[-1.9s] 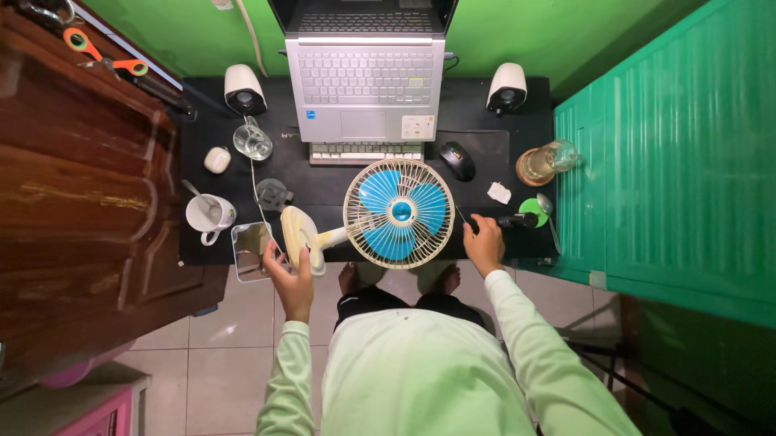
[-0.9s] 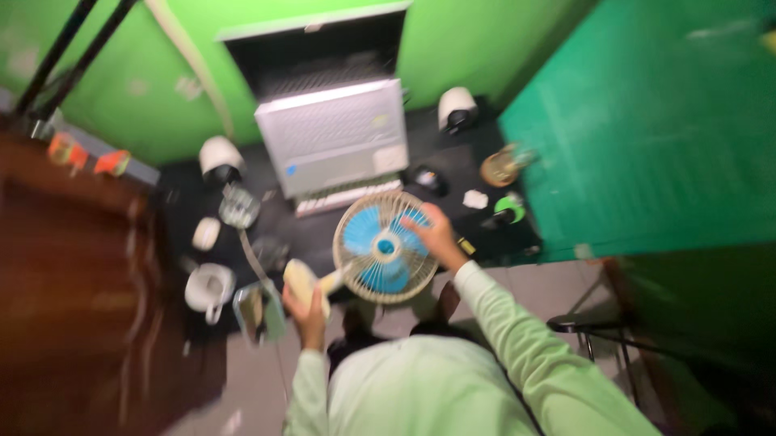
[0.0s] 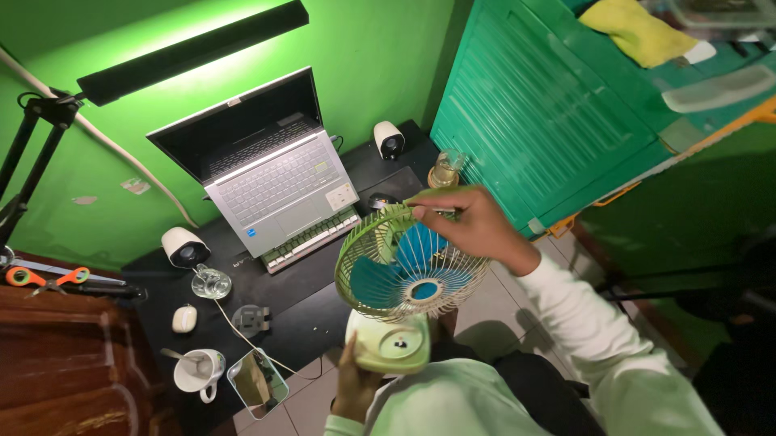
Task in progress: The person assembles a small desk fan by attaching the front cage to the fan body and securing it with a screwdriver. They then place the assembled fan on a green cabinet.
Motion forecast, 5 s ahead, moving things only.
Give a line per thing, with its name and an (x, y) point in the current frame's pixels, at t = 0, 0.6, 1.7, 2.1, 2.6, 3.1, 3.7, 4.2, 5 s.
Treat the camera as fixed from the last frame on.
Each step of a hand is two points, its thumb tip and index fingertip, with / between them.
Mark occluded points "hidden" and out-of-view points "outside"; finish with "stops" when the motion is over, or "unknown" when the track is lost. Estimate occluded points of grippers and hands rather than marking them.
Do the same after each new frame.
cream desk fan with blue blades: (404, 281) (444, 259) (487, 203) (524, 85) outside outside outside outside outside
left hand: (353, 334)/(375, 324) (384, 329)/(370, 304) (389, 273)/(388, 248) (394, 190)/(390, 170) (460, 69)/(457, 45) outside outside outside outside
right hand: (419, 214)/(410, 203) (554, 224)/(509, 167) (638, 175)/(591, 141) (614, 167)/(627, 85) outside outside outside outside outside

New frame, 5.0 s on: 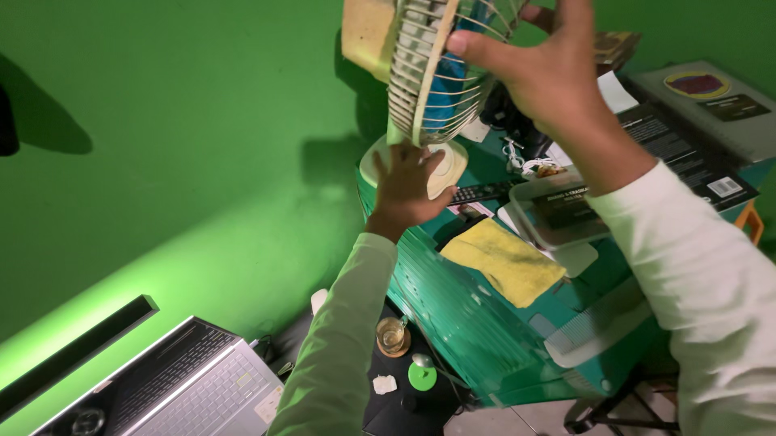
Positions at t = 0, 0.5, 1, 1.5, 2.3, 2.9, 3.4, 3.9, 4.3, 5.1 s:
cream desk fan with blue blades: (427, 85) (389, 106) (453, 99) (468, 108) (494, 102) (466, 123) (365, 340) stops
fan power cord with plug: (419, 316) (419, 316) (419, 316) (419, 316) (419, 316) (419, 316) (419, 316) (401, 330) (428, 363) (419, 417)
left hand: (451, 195)/(440, 155) (453, 193)/(447, 168) (448, 196)/(390, 138) (451, 197)/(399, 116) (460, 196)/(414, 110) (456, 195)/(414, 124) (394, 333)/(387, 329) (444, 394)/(432, 382) (450, 411)/(460, 413) outside
right hand: (464, 47)/outside (467, 41)/outside (474, 42)/outside (487, 53)/outside (503, 60)/outside (514, 69)/(548, 29) (546, 153)/(590, 91) unknown

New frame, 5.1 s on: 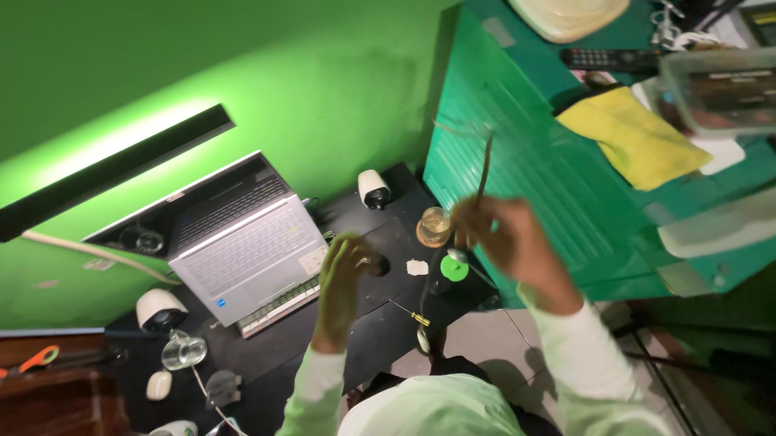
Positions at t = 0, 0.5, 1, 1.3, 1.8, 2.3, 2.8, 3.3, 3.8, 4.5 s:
fan power cord with plug: (467, 218) (438, 97) (452, 109) (455, 122) (457, 133) (439, 171) (440, 176) (424, 139) hidden hidden
left hand: (348, 244)/(361, 239) (310, 317)/(321, 311) (340, 307)/(348, 302) (343, 309)/(355, 304) (344, 322)/(356, 319) (345, 326)/(356, 323) (345, 326)/(358, 323) (356, 321)/(368, 318) (391, 278)/(388, 251) (391, 361)/(382, 322)
right hand: (462, 217)/(456, 224) (428, 78)/(428, 82) (440, 113)/(446, 123) (444, 125)/(448, 131) (450, 138)/(456, 142) (450, 181)/(454, 181) (453, 200)/(453, 202) (459, 214)/(458, 204) (414, 310)/(393, 276) (417, 343)/(405, 323)

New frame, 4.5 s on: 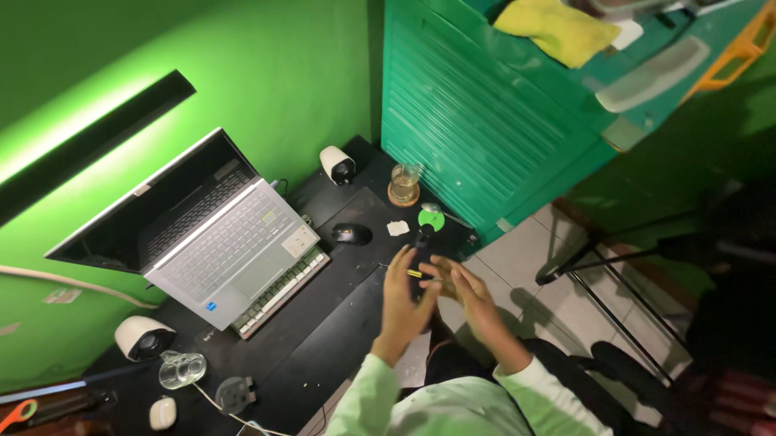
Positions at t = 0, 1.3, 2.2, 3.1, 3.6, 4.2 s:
fan power cord with plug: hidden hidden (400, 134) (403, 79) (407, 96) (421, 97)
left hand: (435, 288)/(418, 254) (393, 267)/(389, 261) (384, 234)/(382, 230) (400, 150)/(391, 150) (418, 137)/(415, 146) (432, 130)/(431, 134)
right hand: (454, 267)/(434, 256) (393, 104)/(393, 97) (406, 107)/(409, 107) (386, 124)/(389, 123) (441, 149)/(435, 152) (432, 157)/(430, 153)

